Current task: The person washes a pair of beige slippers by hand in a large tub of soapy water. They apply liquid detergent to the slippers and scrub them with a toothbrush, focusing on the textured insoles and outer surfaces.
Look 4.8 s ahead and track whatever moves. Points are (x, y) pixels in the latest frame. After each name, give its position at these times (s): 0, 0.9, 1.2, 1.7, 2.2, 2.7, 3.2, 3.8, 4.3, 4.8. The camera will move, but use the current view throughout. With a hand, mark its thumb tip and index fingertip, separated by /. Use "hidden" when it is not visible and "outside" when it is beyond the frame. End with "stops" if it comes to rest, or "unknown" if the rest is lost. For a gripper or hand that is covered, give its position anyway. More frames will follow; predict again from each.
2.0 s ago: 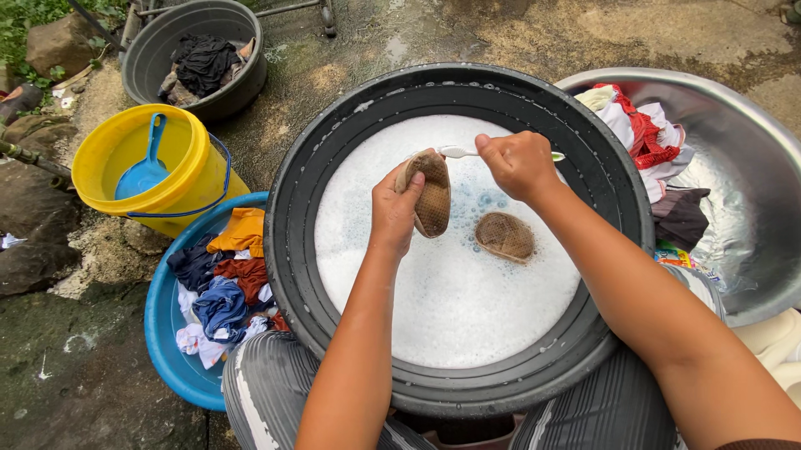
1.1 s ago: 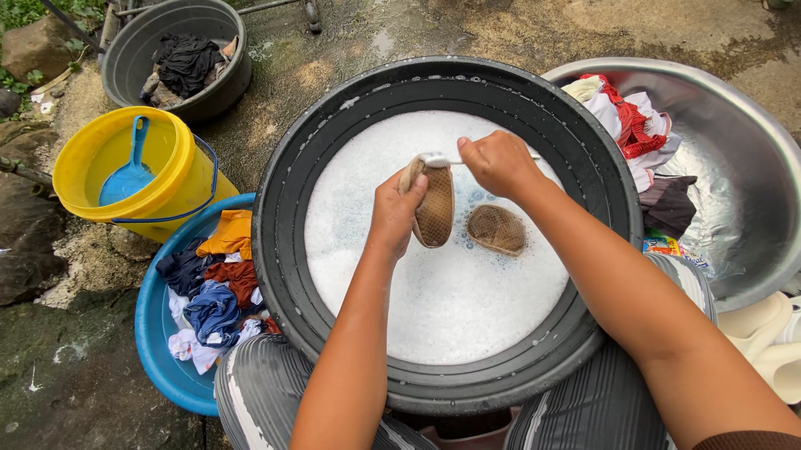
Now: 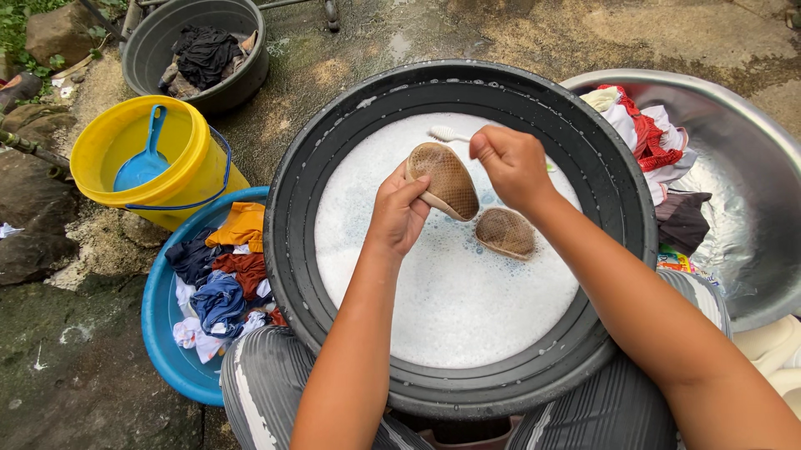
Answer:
beige slipper: (443, 180) (439, 196) (413, 242) (446, 203) (448, 195) (448, 196) (448, 190) (455, 196) (450, 192) (439, 182)
white and green toothbrush: (486, 146) (503, 142) (499, 149) (490, 163) (493, 163) (485, 167) (502, 158) (504, 153) (511, 149) (490, 175)
left hand: (425, 174)/(432, 149) (421, 182)/(427, 164) (397, 224)/(398, 228) (429, 184)/(435, 176) (434, 184)/(439, 165) (436, 181)/(443, 164) (433, 179)/(439, 163) (442, 185)/(449, 171) (426, 170)/(442, 162) (413, 162)/(434, 161)
right hand: (467, 142)/(473, 157) (473, 142)/(480, 154) (494, 193)/(497, 198) (443, 164)/(467, 181) (462, 146)/(480, 178) (456, 151)/(471, 179) (475, 136)/(487, 170) (474, 134)/(484, 165) (478, 129)/(495, 163) (453, 164)/(472, 191)

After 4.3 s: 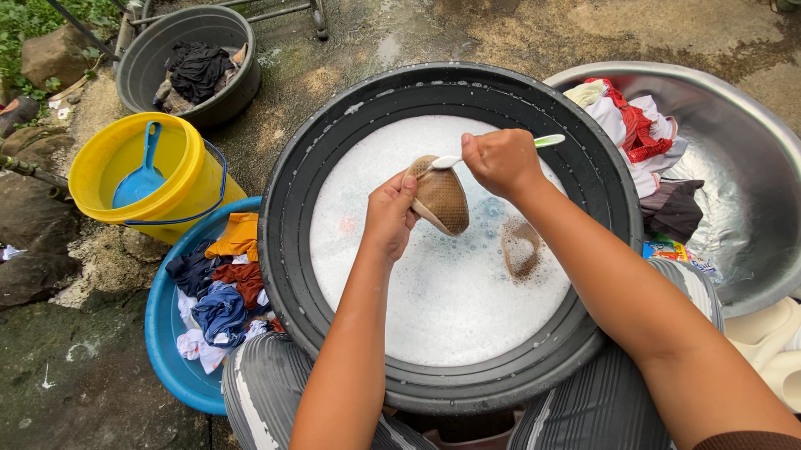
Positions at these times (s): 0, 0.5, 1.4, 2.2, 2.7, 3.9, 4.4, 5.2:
beige slipper: (439, 196) (428, 187) (428, 191) (441, 199) (444, 197) (402, 193) (423, 201) (388, 181)
white and green toothbrush: (496, 151) (476, 178) (475, 178) (494, 159) (498, 156) (544, 181) (461, 176) hidden
left hand: (414, 176)/(430, 167) (401, 169)/(422, 167) (400, 170)/(421, 168) (401, 173)/(425, 168) (404, 174)/(425, 169) (369, 185)/(383, 178) (417, 185)/(428, 174) (374, 176)/(378, 173)
right hand: (463, 134)/(482, 166) (439, 169)/(460, 195) (437, 175)/(461, 197) (455, 144)/(472, 173) (455, 140)/(473, 165) (503, 178)/(508, 188) (419, 169)/(440, 191) (499, 197)/(499, 190)

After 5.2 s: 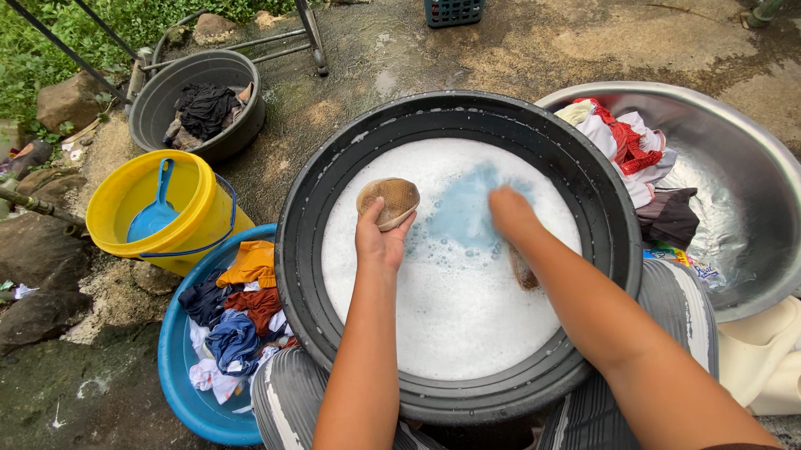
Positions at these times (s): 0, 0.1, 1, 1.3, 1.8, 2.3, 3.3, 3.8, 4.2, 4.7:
beige slipper: (389, 201) (392, 202) (412, 184) (420, 182) (415, 187) (425, 195) (408, 192) (412, 199) (420, 202) (415, 196)
white and green toothbrush: hidden hidden (453, 194) (454, 200) (476, 187) (462, 205) (432, 220) (473, 194) (468, 195) (475, 181)
left hand: (376, 197)/(379, 195) (373, 199)/(379, 196) (403, 200)/(407, 178) (407, 203)/(409, 177) (407, 203)/(408, 166) (410, 206)/(421, 171) (377, 184)/(392, 164) (381, 189)/(407, 177) (383, 188)/(413, 177) (376, 189)/(400, 175)
right hand: (496, 212)/(496, 205) (477, 224)/(478, 222) (430, 190)/(437, 201) (430, 195)/(438, 204) (449, 176)/(455, 192) (442, 198)/(454, 208) (441, 218)/(430, 234) (481, 196)/(480, 208) (480, 193)/(482, 203) (483, 184)/(481, 202)

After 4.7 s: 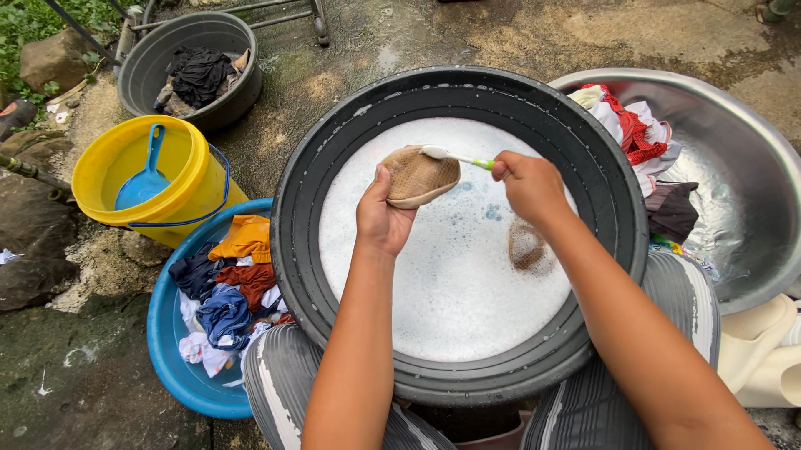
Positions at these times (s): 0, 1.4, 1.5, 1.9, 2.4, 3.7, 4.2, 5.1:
beige slipper: (419, 176) (419, 177) (406, 178) (415, 176) (398, 175) (407, 172) (410, 172) (399, 228)
white and green toothbrush: (482, 164) (458, 193) (477, 189) (453, 196) (471, 193) (478, 176) (457, 184) (451, 185)
left hand: (380, 167)/(405, 153) (377, 164)/(409, 151) (370, 162)/(403, 149) (376, 161)/(410, 147) (360, 162)/(394, 144) (364, 163)/(397, 144) (364, 163)/(397, 145) (380, 221)/(373, 226)
right hand: (490, 168)/(486, 186) (474, 188)/(479, 203) (483, 183)/(489, 202) (467, 193)/(474, 209) (478, 190)/(485, 210) (485, 177)/(487, 194) (476, 181)/(480, 200) (505, 202)/(509, 208)

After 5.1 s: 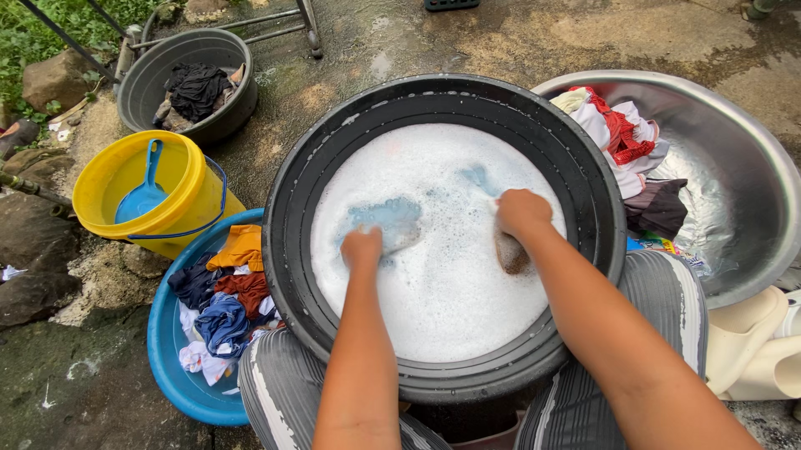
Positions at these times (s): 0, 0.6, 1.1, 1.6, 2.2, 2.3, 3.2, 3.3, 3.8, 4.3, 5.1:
beige slipper: (396, 235) (359, 206) (366, 182) (370, 177) (369, 180) (376, 177) (370, 176) (365, 174) (369, 179) (367, 180) (376, 182)
white and green toothbrush: (444, 192) (441, 192) (436, 193) (436, 188) (435, 196) (422, 202) (424, 207) (425, 206) (436, 200) (453, 193) (447, 192)
left hand: (376, 229)/(370, 234) (353, 193)/(359, 188) (355, 174)/(369, 161) (348, 172)/(370, 155) (351, 171)/(375, 155) (353, 170)/(378, 153) (348, 168)/(373, 149) (343, 169)/(368, 149) (352, 173)/(378, 155) stops
right hand: (498, 207)/(503, 213) (452, 196)/(456, 217) (449, 193)/(457, 212) (454, 191)/(457, 209) (447, 196)/(453, 213) (436, 202)/(447, 221) (436, 209)/(447, 229) (438, 208)/(450, 227) (447, 199)/(456, 215) (463, 190)/(473, 209) (458, 191)/(466, 209)

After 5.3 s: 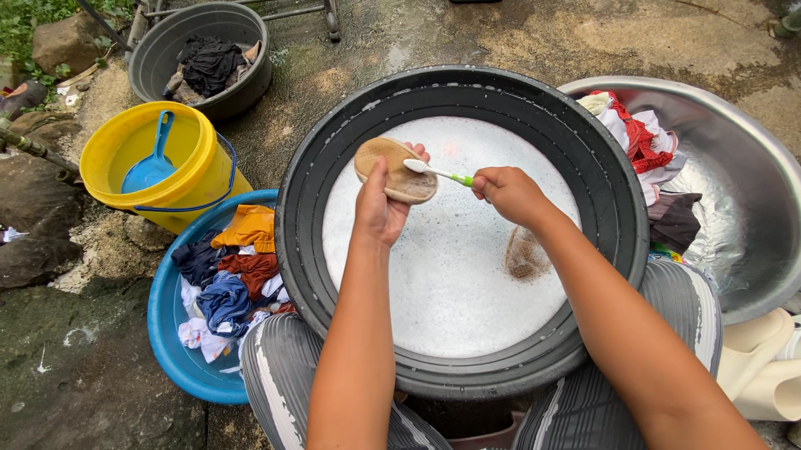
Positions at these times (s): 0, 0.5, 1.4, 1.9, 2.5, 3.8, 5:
beige slipper: (396, 170) (378, 169) (377, 163) (390, 169) (389, 169) (371, 168) (378, 167)
white and green toothbrush: (462, 179) (459, 187) (449, 199) (454, 196) (449, 187) (460, 198) (454, 181)
left hand: (377, 158)/(406, 144) (359, 160)/(389, 143) (359, 155)/(389, 137) (375, 159)/(402, 144) (372, 158)/(397, 146) (359, 159)/(384, 142) (361, 161)/(387, 146)
right hand: (473, 179)/(481, 201) (472, 190)/(479, 211) (462, 202)/(472, 222) (468, 197)/(475, 218) (468, 191)/(467, 205) (470, 200)/(479, 221) (468, 187)/(476, 209)

